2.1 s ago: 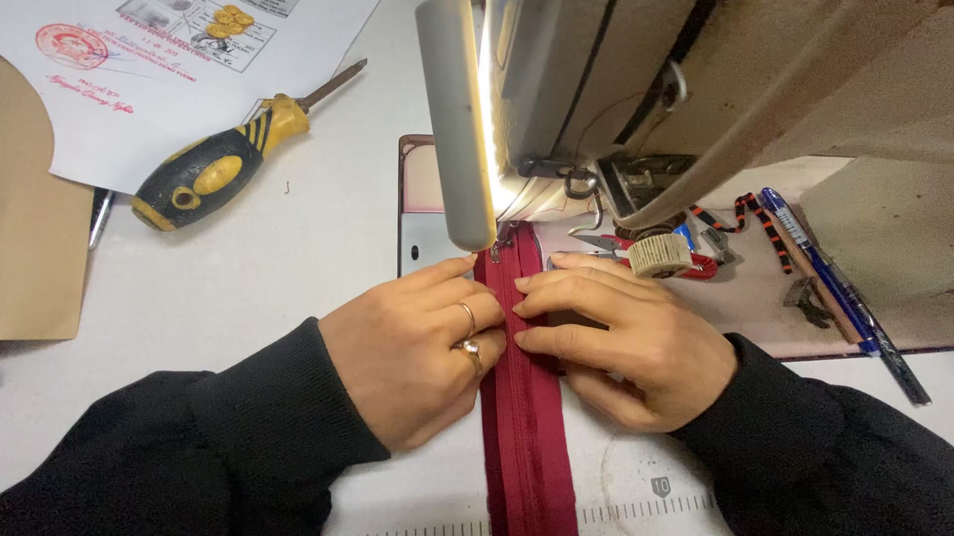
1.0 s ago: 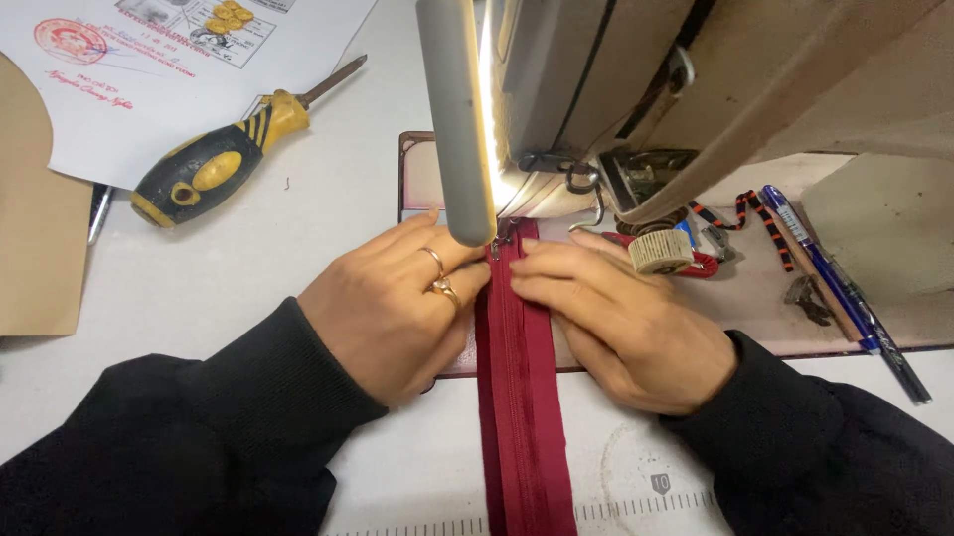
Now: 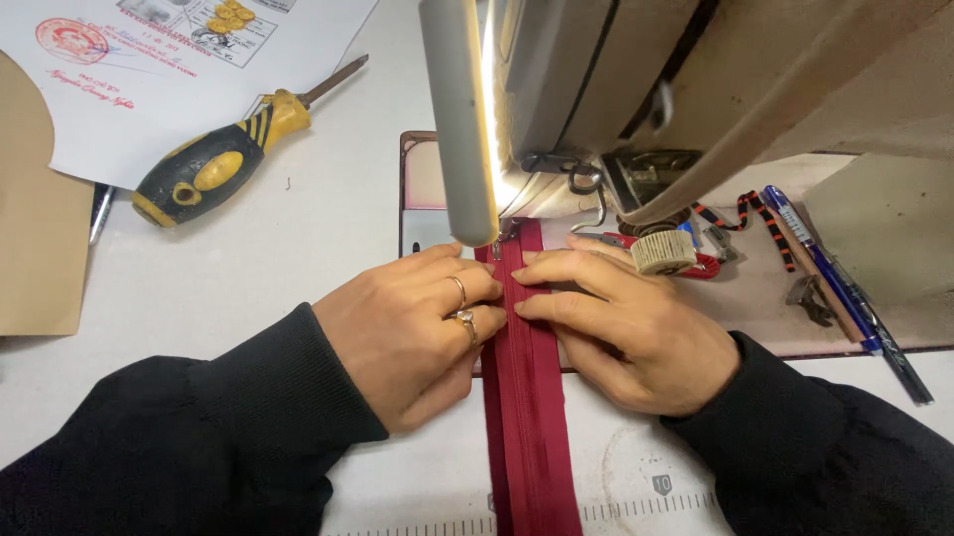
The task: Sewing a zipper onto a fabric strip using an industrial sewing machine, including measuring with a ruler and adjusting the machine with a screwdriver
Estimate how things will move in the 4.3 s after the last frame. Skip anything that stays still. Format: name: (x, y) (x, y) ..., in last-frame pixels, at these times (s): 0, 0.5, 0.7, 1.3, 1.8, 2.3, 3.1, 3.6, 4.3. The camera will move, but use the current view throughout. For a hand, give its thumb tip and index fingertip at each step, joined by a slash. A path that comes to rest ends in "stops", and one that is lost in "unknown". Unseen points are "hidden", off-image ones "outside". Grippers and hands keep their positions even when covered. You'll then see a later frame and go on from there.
red zipper on velvet fabric strip: (517, 320) (515, 314) (517, 315) (513, 301) (512, 286) (514, 282) (510, 271) stops
left hand: (470, 359)/(503, 323) (477, 328)/(502, 311) (484, 381)/(505, 356) (474, 361)/(503, 333) (479, 307)/(500, 291) (493, 378)/(497, 358) (473, 345)/(498, 317) (484, 363)/(505, 344) (480, 356)/(497, 332)
right hand: (558, 319)/(520, 309) (562, 335)/(519, 317) (568, 358)/(522, 348) (564, 339)/(523, 325) (562, 306)/(520, 285) (564, 354)/(522, 349) (562, 309)/(520, 293) (568, 352)/(524, 341) (558, 327)/(519, 318)

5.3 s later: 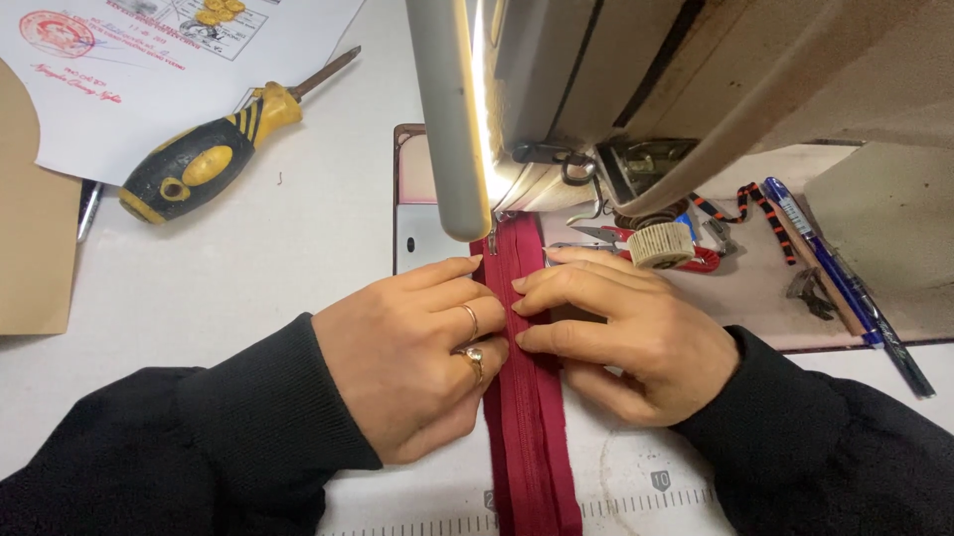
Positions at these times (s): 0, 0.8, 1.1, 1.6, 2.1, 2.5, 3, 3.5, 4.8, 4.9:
left hand: (485, 380)/(501, 356) (471, 347)/(487, 330) (491, 355)/(500, 346) (492, 358)/(487, 345) (475, 341)/(492, 318) (495, 361)/(495, 346) (488, 355)/(483, 342) (472, 336)/(490, 313) (488, 324)/(496, 306) (490, 324)/(496, 310)
right hand: (563, 350)/(522, 342) (562, 298)/(516, 273) (567, 350)/(522, 343) (560, 336)/(521, 330) (568, 287)/(518, 267) (563, 345)/(522, 339) (558, 337)/(522, 328) (568, 282)/(520, 267) (564, 299)/(513, 287) (556, 305)/(512, 291)

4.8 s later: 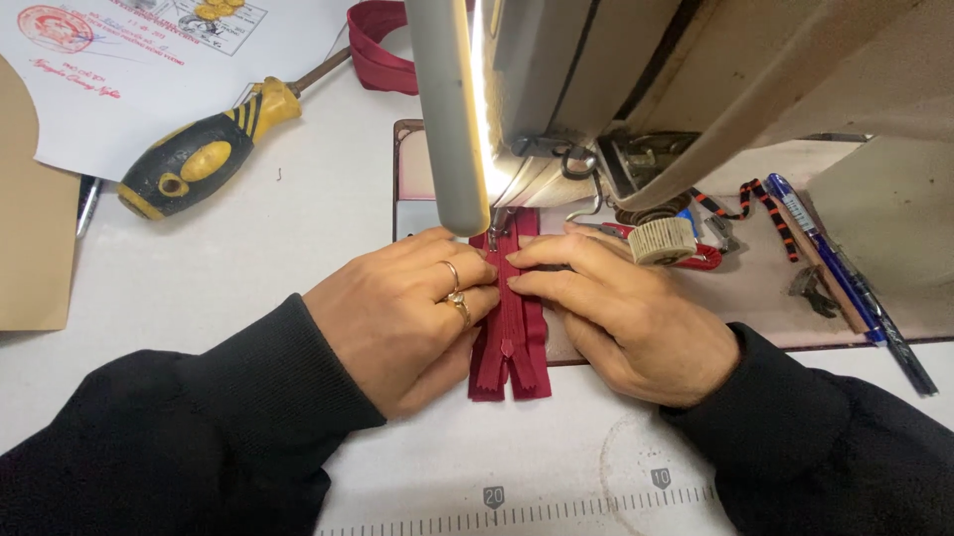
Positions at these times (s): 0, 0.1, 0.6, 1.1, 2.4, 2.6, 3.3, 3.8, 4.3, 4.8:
left hand: (488, 325)/(496, 307) (490, 325)/(496, 310) (488, 377)/(485, 355) (486, 355)/(483, 339) (472, 343)/(486, 313) (471, 334)/(489, 299) (478, 329)/(490, 297) (467, 316)/(487, 290) (463, 304)/(490, 270) (499, 315)/(484, 276)
right hand: (566, 300)/(513, 287) (557, 305)/(512, 291) (557, 347)/(518, 341) (559, 328)/(518, 325) (555, 304)/(515, 296) (557, 295)/(514, 280) (560, 292)/(516, 278) (555, 290)/(509, 267) (680, 319)/(636, 290) outside

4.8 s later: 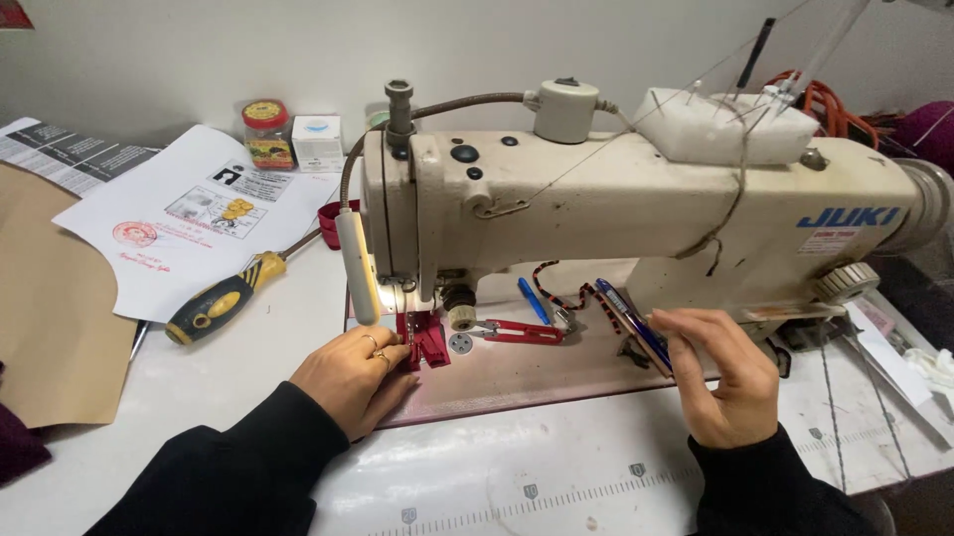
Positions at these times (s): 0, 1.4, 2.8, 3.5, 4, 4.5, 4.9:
red thread snips: (516, 332) (516, 332) (516, 332) (501, 336) (473, 395) (454, 409) (496, 346)
left hand: (417, 377)/(408, 354) (401, 350)/(390, 352) (397, 355)/(405, 359) (432, 377)/(406, 363) (429, 372)/(417, 383) (424, 366)/(416, 378) (434, 415)/(408, 403)
right hand: (675, 333)/(658, 318) (922, 149)/(914, 196) unknown

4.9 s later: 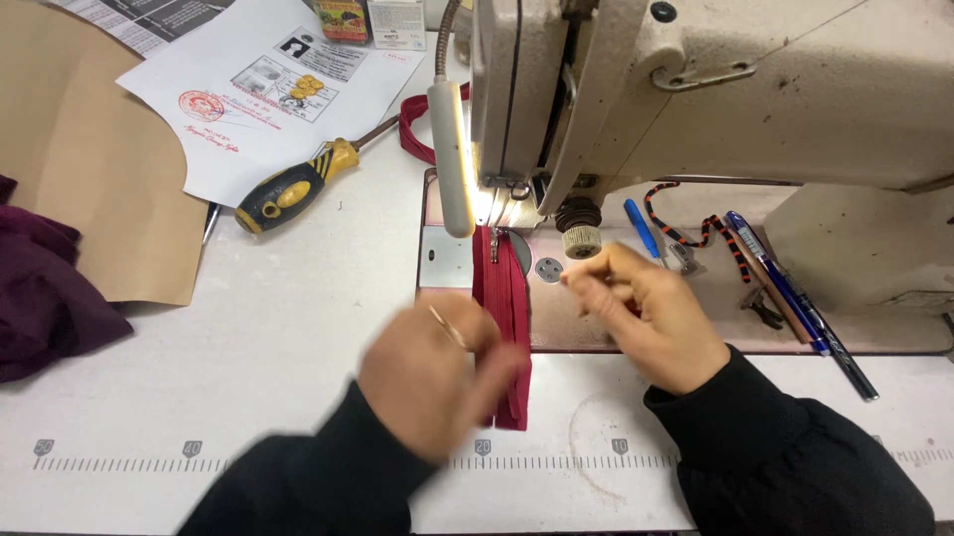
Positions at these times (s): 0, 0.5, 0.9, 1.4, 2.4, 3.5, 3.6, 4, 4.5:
red zipper on velvet fabric strip: (501, 275) (496, 271) (479, 271) (480, 274) (482, 279) (515, 273) (516, 269) (457, 270) (432, 349)
red thread snips: (604, 286) (570, 307) (512, 336) (497, 339) (502, 338) (656, 292) stops
left hand: (514, 356)/(485, 338) (450, 353)/(450, 345) (409, 338)/(438, 318) (427, 325)/(442, 313) (435, 350)/(442, 306) (435, 218)/(434, 212) (438, 203)/(434, 198) (439, 244)/(398, 244) (419, 372)/(445, 327)
right hand: (571, 287)/(567, 293) (547, 312)/(537, 296) (519, 334)/(495, 337) (501, 338)/(488, 350) (492, 353)/(480, 328) (582, 323)/(586, 290) (553, 376)/(550, 329) (633, 346)/(603, 343) (654, 408)/(603, 366)

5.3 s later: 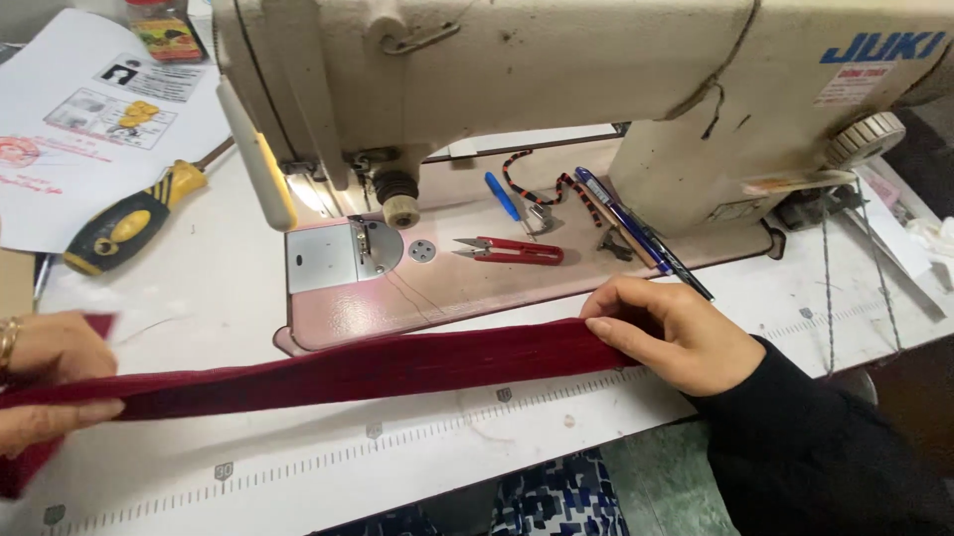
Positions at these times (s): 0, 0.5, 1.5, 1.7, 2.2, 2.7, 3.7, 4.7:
red zipper on velvet fabric strip: (306, 378) (393, 387) (356, 395) (359, 401) (366, 308) (364, 280) stops
right hand: (593, 324)/(588, 331) (640, 322)/(629, 284) (504, 433)/(475, 371) (515, 406)/(487, 352) (398, 325)/(379, 263) (412, 281)/(392, 249) (418, 289)/(398, 258) (453, 292)/(431, 268)

